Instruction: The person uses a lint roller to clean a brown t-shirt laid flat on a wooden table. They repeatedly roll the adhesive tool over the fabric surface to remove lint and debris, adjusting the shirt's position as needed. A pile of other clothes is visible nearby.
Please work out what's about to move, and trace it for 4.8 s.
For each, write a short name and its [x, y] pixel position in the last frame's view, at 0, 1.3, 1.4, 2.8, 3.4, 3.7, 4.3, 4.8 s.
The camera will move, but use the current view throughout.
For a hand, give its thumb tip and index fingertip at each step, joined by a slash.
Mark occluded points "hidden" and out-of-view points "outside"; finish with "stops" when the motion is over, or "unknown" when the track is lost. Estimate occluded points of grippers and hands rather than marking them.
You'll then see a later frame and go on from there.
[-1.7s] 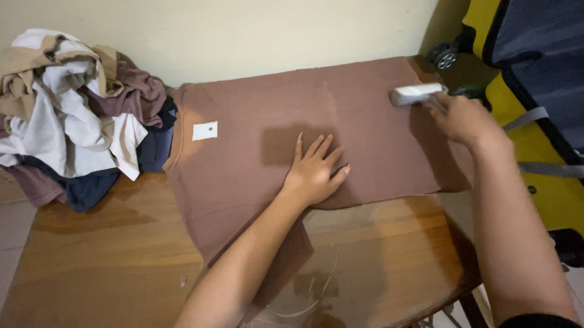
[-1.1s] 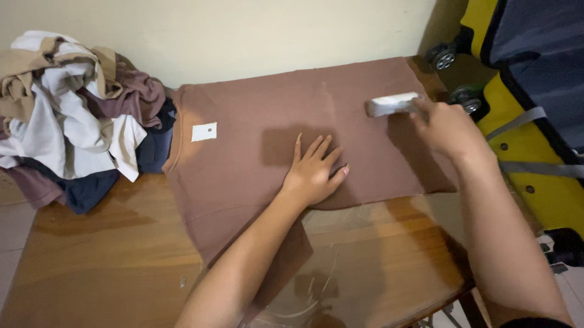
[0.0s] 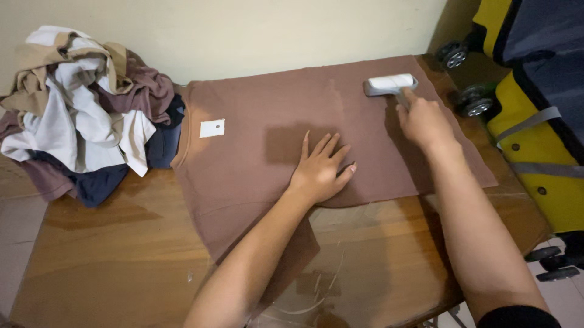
lint roller: [392, 87] [371, 111] [366, 102] [367, 108] [349, 117] [339, 93] [338, 101] [343, 107]
left hand: [353, 169]/[346, 146] [320, 150]/[307, 131] [320, 151]/[307, 131] [318, 151]/[306, 131] [299, 143]/[294, 130] stops
right hand: [402, 108]/[408, 91] [382, 124]/[384, 111] [375, 121]/[378, 105] [374, 124]/[378, 116] [359, 135]/[360, 120] [346, 114]/[348, 98] [347, 108]/[350, 96] [349, 127]/[354, 116]

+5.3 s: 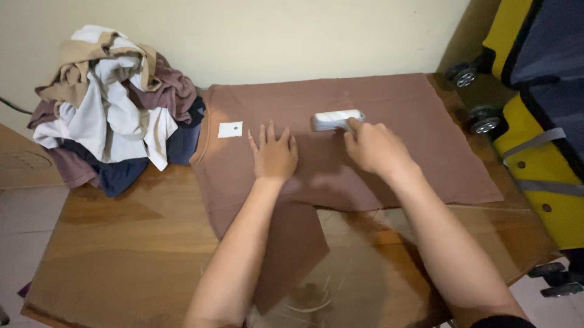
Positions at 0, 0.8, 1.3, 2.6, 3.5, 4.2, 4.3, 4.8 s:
lint roller: [339, 122] [324, 103] [329, 120] [302, 112] [300, 131] [272, 128] [269, 128] [269, 106]
left hand: [292, 140]/[287, 129] [295, 142]/[287, 129] [295, 143]/[287, 129] [269, 138]/[262, 125] [312, 151]/[295, 143] [278, 152]/[266, 126] [271, 150]/[262, 128] [269, 127]/[263, 110]
right hand: [349, 135]/[350, 125] [326, 126]/[330, 110] [334, 138]/[335, 125] [303, 125]/[307, 119] [312, 138]/[308, 146] [319, 156]/[325, 134] [314, 163]/[321, 136] [312, 169]/[315, 147]

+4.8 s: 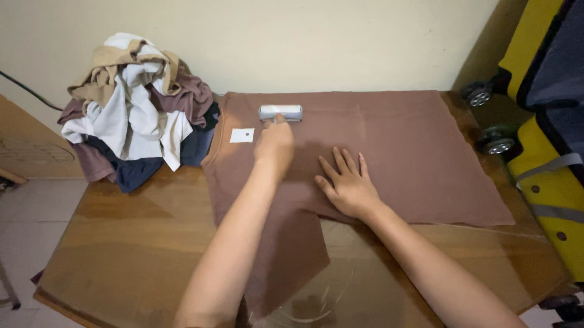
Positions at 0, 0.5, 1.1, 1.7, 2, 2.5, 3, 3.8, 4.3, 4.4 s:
lint roller: [280, 114] [280, 121] [260, 127] [261, 115] [259, 116] [246, 126] [238, 113] [236, 124] [232, 114] [232, 108]
left hand: [279, 134]/[275, 117] [287, 141]/[287, 135] [266, 140]/[253, 128] [259, 128]/[256, 121] [262, 130]/[255, 122] [247, 145]/[235, 128] [240, 126]/[234, 117] [234, 138]/[231, 131] [228, 131]/[222, 114] [228, 128]/[223, 109]

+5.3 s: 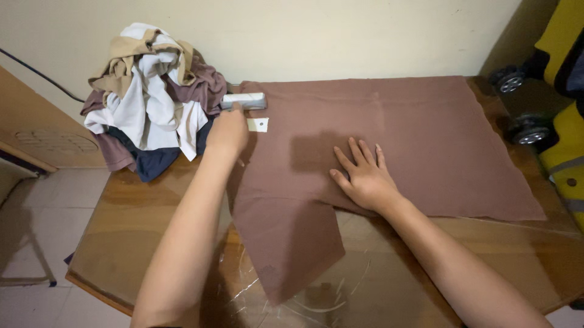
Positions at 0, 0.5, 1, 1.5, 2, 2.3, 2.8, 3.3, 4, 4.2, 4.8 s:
lint roller: [243, 102] [241, 118] [329, 130] [353, 130] [381, 213] [384, 242] [366, 241] [366, 241] [366, 241] [366, 241] [376, 235]
left hand: [238, 116]/[235, 111] [238, 135]/[231, 124] [309, 170]/[296, 135] [341, 216]/[330, 169] [333, 239]/[323, 177] [303, 265]/[289, 235] [275, 292]/[280, 265] [274, 226]/[281, 213] [279, 144]/[278, 129] [296, 169]/[294, 147] [330, 186]/[314, 150]
right hand: [334, 173]/[338, 149] [334, 172]/[339, 148] [336, 158]/[336, 153] [353, 151]/[347, 152] [405, 202]/[411, 214] [410, 232]/[403, 230] [354, 249]/[343, 217] [330, 251]/[326, 237] [311, 173]/[296, 147] [306, 196]/[302, 169] [420, 248]/[398, 212]

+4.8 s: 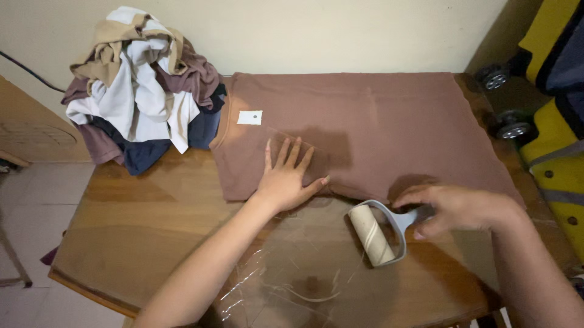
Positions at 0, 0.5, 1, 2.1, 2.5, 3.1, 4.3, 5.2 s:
lint roller: [382, 231] [340, 178] [308, 192] [300, 167] [302, 190] [274, 188] [262, 144] [245, 195]
left hand: [326, 182]/[309, 146] [288, 164]/[281, 145] [285, 171]/[277, 151] [283, 172]/[278, 150] [284, 171]/[278, 150] [261, 168]/[264, 151] [260, 170]/[257, 148] [282, 221]/[260, 186]
right hand: [415, 242]/[393, 208] [366, 199]/[370, 190] [330, 204]/[331, 187] [320, 178]/[321, 160] [322, 191]/[337, 219] [307, 219]/[309, 184] [288, 153]/[295, 153] [293, 187]/[290, 184]

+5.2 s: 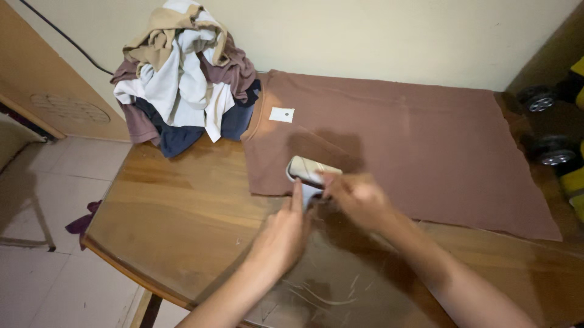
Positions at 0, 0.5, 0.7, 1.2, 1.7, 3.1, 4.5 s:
lint roller: [312, 178] [273, 189] [281, 172] [292, 142] [301, 133] [285, 170] [407, 254]
left hand: [311, 213]/[291, 177] [273, 221]/[262, 195] [277, 200]/[268, 175] [288, 156]/[282, 147] [293, 139]/[286, 147] [277, 196]/[273, 176] [371, 253]/[382, 232]
right hand: [326, 180]/[321, 178] [329, 177]/[330, 152] [330, 178]/[330, 153] [329, 179]/[332, 153] [329, 177]/[331, 152] [330, 178]/[330, 153] [401, 181]/[396, 162]

